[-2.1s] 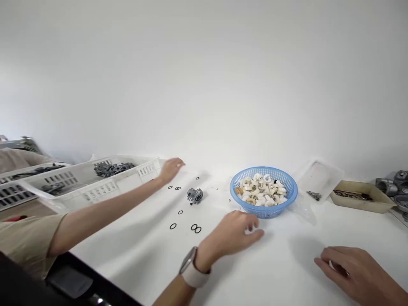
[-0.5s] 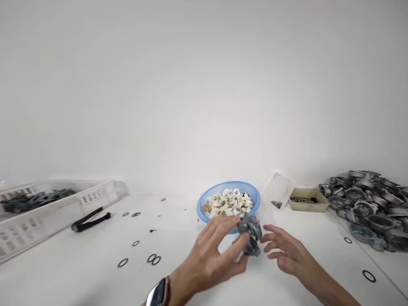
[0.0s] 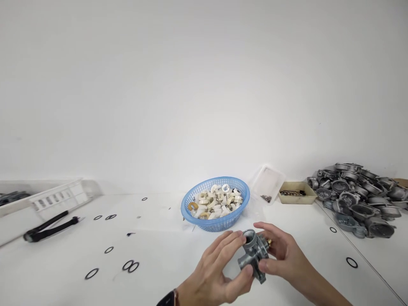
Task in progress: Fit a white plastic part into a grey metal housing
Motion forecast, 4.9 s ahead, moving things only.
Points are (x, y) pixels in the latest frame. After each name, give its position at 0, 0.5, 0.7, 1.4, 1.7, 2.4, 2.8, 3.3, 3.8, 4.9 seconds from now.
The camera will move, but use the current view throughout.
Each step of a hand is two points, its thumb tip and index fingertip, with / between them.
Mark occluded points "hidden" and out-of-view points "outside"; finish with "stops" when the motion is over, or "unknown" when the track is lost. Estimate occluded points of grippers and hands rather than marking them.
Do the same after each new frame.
grey metal carburetor housing: (255, 253) (258, 258) (257, 258) (263, 266) (262, 265) (263, 267) (263, 271) (258, 265) stops
white plastic float: hidden hidden hidden hidden hidden hidden (211, 202) (231, 226) (255, 257) (254, 258)
left hand: (243, 263)/(252, 265) (246, 277)/(245, 259) (252, 287)/(240, 288) (258, 303)/(249, 262) (258, 302)/(251, 257) (258, 302)/(251, 265) (259, 300)/(251, 265) (249, 296)/(249, 260) (242, 287)/(248, 258) (257, 271)/(255, 256)
right hand: (259, 265)/(252, 226) (261, 274)/(250, 243) (260, 272)/(249, 243) (269, 231)/(264, 235) (273, 222)/(268, 229) (214, 204)/(211, 201) (212, 205)/(216, 206) (251, 234)/(252, 222) (252, 272)/(249, 255) (275, 214)/(277, 214)

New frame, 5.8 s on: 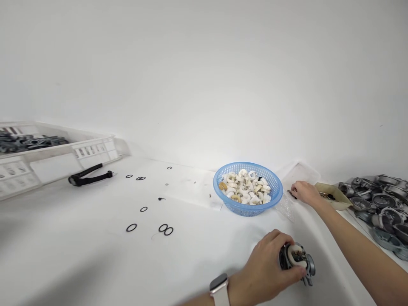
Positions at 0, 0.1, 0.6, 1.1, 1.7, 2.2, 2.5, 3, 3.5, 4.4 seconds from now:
grey metal carburetor housing: (298, 262) (298, 262) (299, 263) (298, 261) (297, 260) (299, 260) (299, 259) (299, 259) (300, 259) (310, 260)
left hand: (305, 274)/(298, 251) (304, 274)/(298, 251) (304, 278)/(299, 254) (303, 273)/(297, 251) (300, 268)/(296, 252) (301, 265)/(298, 251) (299, 263)/(298, 250) (300, 263)/(298, 250) (301, 262)/(299, 249) (294, 252)/(303, 244)
right hand: (291, 192)/(293, 189) (291, 193)/(293, 190) (289, 192)/(290, 188) (300, 195)/(301, 198) (310, 252)/(311, 258) (307, 254)/(307, 258) (311, 258)/(311, 260) (311, 255)/(310, 257) (313, 256)/(312, 259) (302, 247)/(301, 253)

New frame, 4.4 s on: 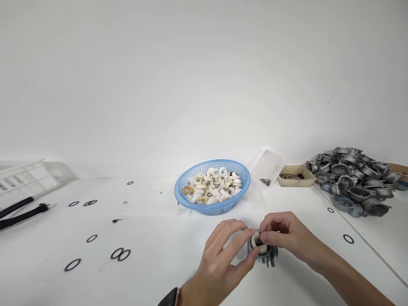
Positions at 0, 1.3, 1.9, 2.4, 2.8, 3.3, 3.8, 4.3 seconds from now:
left hand: (251, 243)/(257, 233) (259, 250)/(258, 229) stops
right hand: (257, 236)/(260, 241) (267, 221)/(268, 221) (265, 229)/(266, 228) (264, 225)/(263, 230) (266, 229)/(264, 230) (270, 247)/(267, 233) (270, 246)/(266, 234) (270, 246)/(267, 237)

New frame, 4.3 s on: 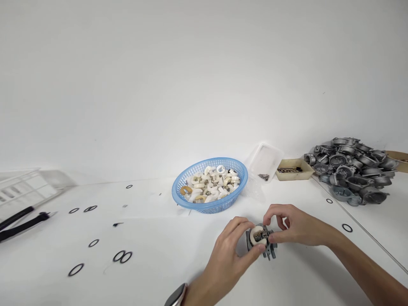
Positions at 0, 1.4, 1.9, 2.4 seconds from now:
grey metal carburetor housing: (261, 241) (261, 241) (262, 241) (349, 203)
white plastic float: (258, 236) (258, 237) (260, 237) (348, 198)
left hand: (260, 242)/(259, 234) (260, 243)/(259, 233) (243, 224)/(247, 224) (246, 234)/(248, 233)
right hand: (268, 240)/(266, 231) (269, 242)/(265, 232) (266, 257)/(251, 230) (344, 205)/(338, 197)

